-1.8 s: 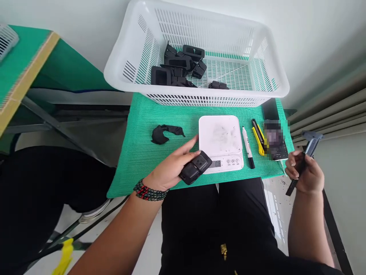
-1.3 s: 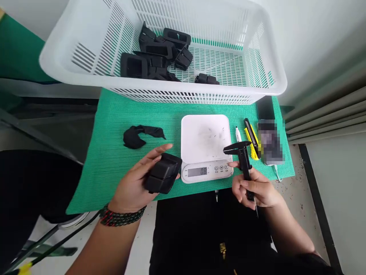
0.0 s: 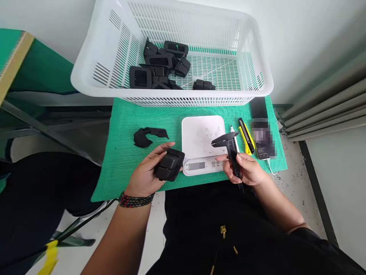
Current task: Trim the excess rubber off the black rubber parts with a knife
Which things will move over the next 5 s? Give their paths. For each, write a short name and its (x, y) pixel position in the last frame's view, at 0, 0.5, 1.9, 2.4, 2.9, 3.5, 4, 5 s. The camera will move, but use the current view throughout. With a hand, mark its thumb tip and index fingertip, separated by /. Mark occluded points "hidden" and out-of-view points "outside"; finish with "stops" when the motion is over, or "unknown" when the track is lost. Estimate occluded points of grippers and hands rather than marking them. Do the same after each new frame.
black rectangular rubber part: (170, 165) (168, 167) (193, 169) (189, 175) (203, 177) (218, 173) (215, 166) (209, 136)
metal vernier caliper: (234, 156) (234, 164) hidden hidden (255, 147) (235, 152) (231, 145) (213, 163)
left hand: (169, 152)/(173, 144) (160, 163)/(160, 142) (200, 178)/(187, 154) (197, 179)/(178, 163) (209, 178)/(204, 164) (218, 191)/(216, 175) (210, 168)/(208, 160) (205, 134)/(203, 130)
right hand: (236, 155)/(216, 161) (233, 163)/(219, 173) unknown

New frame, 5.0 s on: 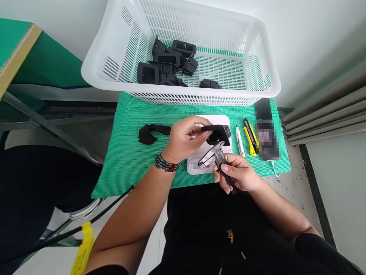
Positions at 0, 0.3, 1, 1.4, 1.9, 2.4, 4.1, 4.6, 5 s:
black rectangular rubber part: (216, 134) (219, 137) (225, 139) (224, 140) (224, 142) (225, 141) (218, 146) stops
left hand: (213, 132)/(210, 128) (215, 136)/(213, 131) (216, 140)/(209, 137) (216, 138)/(211, 136) (216, 139)/(211, 138) (216, 139)/(211, 138) (219, 152)/(207, 146) (217, 146)/(208, 144) (221, 152)/(207, 142)
right hand: (221, 165)/(215, 170) (221, 162)/(216, 172) (227, 155)/(224, 172) (223, 158)/(219, 169) (222, 158)/(216, 168) (224, 156)/(219, 169) (215, 163)/(215, 175) (216, 173)/(212, 176) (216, 170)/(213, 174)

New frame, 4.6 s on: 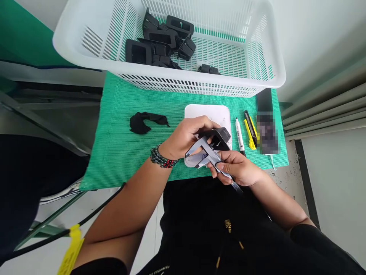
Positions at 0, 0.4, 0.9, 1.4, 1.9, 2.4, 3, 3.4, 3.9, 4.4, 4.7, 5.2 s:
black rectangular rubber part: (217, 138) (217, 140) (226, 144) (227, 139) (226, 138) (227, 138) (225, 137) (215, 136) (201, 133) (204, 135) stops
metal vernier caliper: (215, 159) (215, 158) (219, 159) (219, 158) (218, 156) (218, 155) (219, 156) (214, 156) (208, 154) (211, 155) (213, 156) (215, 158)
left hand: (217, 138)/(207, 136) (221, 144)/(207, 133) (214, 150)/(211, 137) (216, 144)/(211, 132) (216, 143)/(209, 132) (217, 144)/(210, 133) (214, 143)/(206, 134) (214, 143)/(216, 128) (208, 140)/(214, 131) (211, 135)/(215, 130) (212, 139)/(217, 131) (210, 146)/(217, 129)
right hand: (215, 166)/(211, 169) (216, 163)/(211, 167) (220, 162)/(215, 169) (220, 162)/(214, 165) (218, 160)/(213, 163) (219, 157)/(214, 165) (220, 160)/(215, 166) (215, 160)/(209, 165) (209, 157)/(205, 165) (213, 156)/(211, 167) (214, 158)/(213, 170) (218, 165)/(212, 168)

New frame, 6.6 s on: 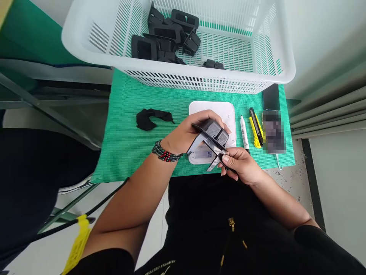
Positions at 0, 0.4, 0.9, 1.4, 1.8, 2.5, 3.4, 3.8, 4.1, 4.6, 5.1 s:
black rectangular rubber part: (212, 134) (212, 134) (212, 133) (212, 132) (212, 133) (212, 133) (213, 134) (212, 134) (212, 134) (212, 136) (197, 120)
metal vernier caliper: (218, 154) (218, 153) (218, 153) (218, 152) (219, 154) (218, 154) (220, 154) (219, 153) (219, 154) (218, 157) (245, 165)
left hand: (212, 147)/(223, 129) (211, 150)/(222, 129) (216, 143)/(223, 128) (214, 145)/(223, 128) (213, 147)/(224, 128) (216, 148)/(225, 129) (223, 142)/(226, 131) (220, 141)/(226, 131) (220, 143)/(226, 132) (218, 144)/(225, 132) (208, 118)/(207, 112)
right hand: (220, 156)/(219, 167) (220, 157)/(219, 167) (220, 156)/(218, 166) (221, 155)/(219, 166) (223, 156)/(220, 167) (221, 157)/(221, 168) (225, 158)/(226, 167) (223, 158)/(227, 167) (223, 158)/(228, 168) (223, 160)/(227, 170) (246, 178)/(243, 179)

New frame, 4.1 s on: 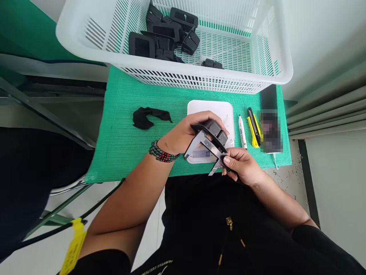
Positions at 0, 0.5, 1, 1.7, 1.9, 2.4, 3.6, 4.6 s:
black rectangular rubber part: (211, 134) (211, 135) (196, 119) (202, 122) (194, 118) stops
metal vernier caliper: (218, 154) (217, 156) (244, 165) (313, 150) (294, 151) (275, 151) (273, 149) (274, 147)
left hand: (219, 142)/(225, 132) (217, 143)/(224, 131) (207, 117)/(206, 112) (211, 121)/(210, 115) (205, 118)/(202, 108) (202, 113)/(203, 108) stops
right hand: (222, 158)/(227, 167) (221, 160)/(226, 169) (244, 177)/(242, 179) (298, 152)/(299, 147) (288, 159)/(282, 146) (278, 163)/(275, 137) (277, 162)/(271, 136) (279, 157)/(270, 136)

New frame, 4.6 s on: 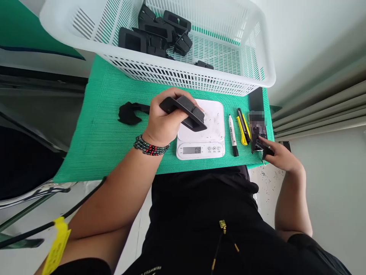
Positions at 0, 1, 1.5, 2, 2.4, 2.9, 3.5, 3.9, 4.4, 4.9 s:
black rectangular rubber part: (185, 112) (200, 114) (200, 118) (203, 117) (205, 115) (210, 129) (218, 140) (215, 140) stops
metal vernier caliper: (262, 146) (224, 151) (230, 145) (229, 148) (236, 144) (238, 143) (231, 149) (239, 146) (234, 145) (234, 146)
left hand: (196, 108)/(193, 104) (199, 116)/(204, 106) (198, 121)/(202, 115) (199, 117)/(206, 112) (192, 111)/(206, 102) (192, 114)/(208, 112) (217, 137)/(217, 124) (211, 135)/(214, 123) (207, 134)/(213, 124) (206, 135)/(213, 125)
right hand: (266, 155)/(258, 136) (223, 165)/(218, 162) (225, 154)/(226, 154) (226, 153)/(227, 159) (231, 150)/(230, 156) (235, 148)/(239, 158) (235, 155)/(225, 145) (238, 150)/(237, 151) (235, 148)/(229, 147) (235, 149)/(229, 147)

